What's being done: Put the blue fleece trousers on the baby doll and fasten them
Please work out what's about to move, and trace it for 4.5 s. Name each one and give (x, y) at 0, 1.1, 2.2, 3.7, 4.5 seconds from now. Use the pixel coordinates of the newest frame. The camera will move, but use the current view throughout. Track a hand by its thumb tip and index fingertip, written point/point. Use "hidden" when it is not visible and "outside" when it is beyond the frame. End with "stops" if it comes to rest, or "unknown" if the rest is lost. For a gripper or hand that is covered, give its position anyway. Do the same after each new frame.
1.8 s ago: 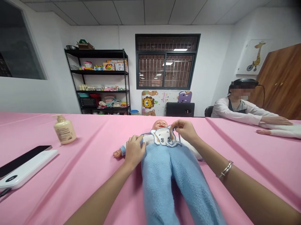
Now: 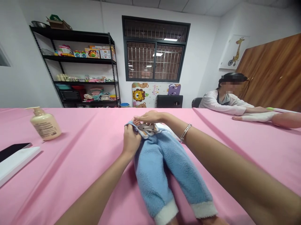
blue fleece trousers with bib: (164, 159) (154, 159) (158, 156) (161, 159) (163, 164)
left hand: (139, 130)/(138, 122) (112, 127)/(110, 129) (137, 127)/(133, 135) (170, 130)/(173, 119) (171, 130)/(171, 119)
right hand: (133, 120)/(137, 126) (141, 115)/(142, 114) unknown

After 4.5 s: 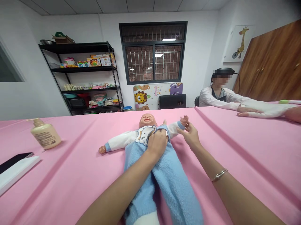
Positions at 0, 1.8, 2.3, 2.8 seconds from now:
blue fleece trousers with bib: (158, 172) (154, 167) (156, 168) (154, 167)
left hand: (165, 134)/(165, 122) (171, 140)/(166, 129) (158, 132)/(158, 122) (138, 136)/(136, 143)
right hand: (177, 129)/(181, 120) (148, 136)/(148, 125) (185, 123)/(180, 120) (171, 138)/(168, 133)

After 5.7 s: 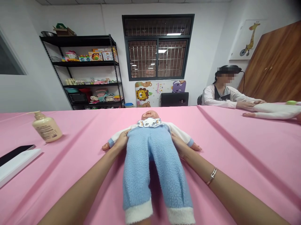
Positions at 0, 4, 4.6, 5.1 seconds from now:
baby doll in white top: (150, 123) (150, 123) (157, 128) (148, 127)
blue fleece trousers with bib: (151, 153) (157, 161) (167, 160) (154, 159)
right hand: (163, 134)/(160, 130) (144, 121)/(147, 101) (160, 127)/(162, 120) (175, 121)/(186, 123)

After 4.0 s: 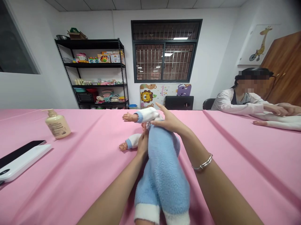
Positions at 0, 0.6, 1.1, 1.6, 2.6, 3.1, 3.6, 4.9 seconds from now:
baby doll in white top: (158, 125) (164, 131) (154, 129) stops
blue fleece trousers with bib: (164, 164) (172, 163) (158, 161) (158, 161) (158, 160) (158, 160) (154, 155) (155, 157)
right hand: (151, 123)/(155, 103) (166, 130)/(168, 123) (181, 124)/(192, 127) (189, 131)/(202, 131) (174, 134)/(172, 137) (172, 145)/(170, 143) (175, 137)/(175, 138) unknown

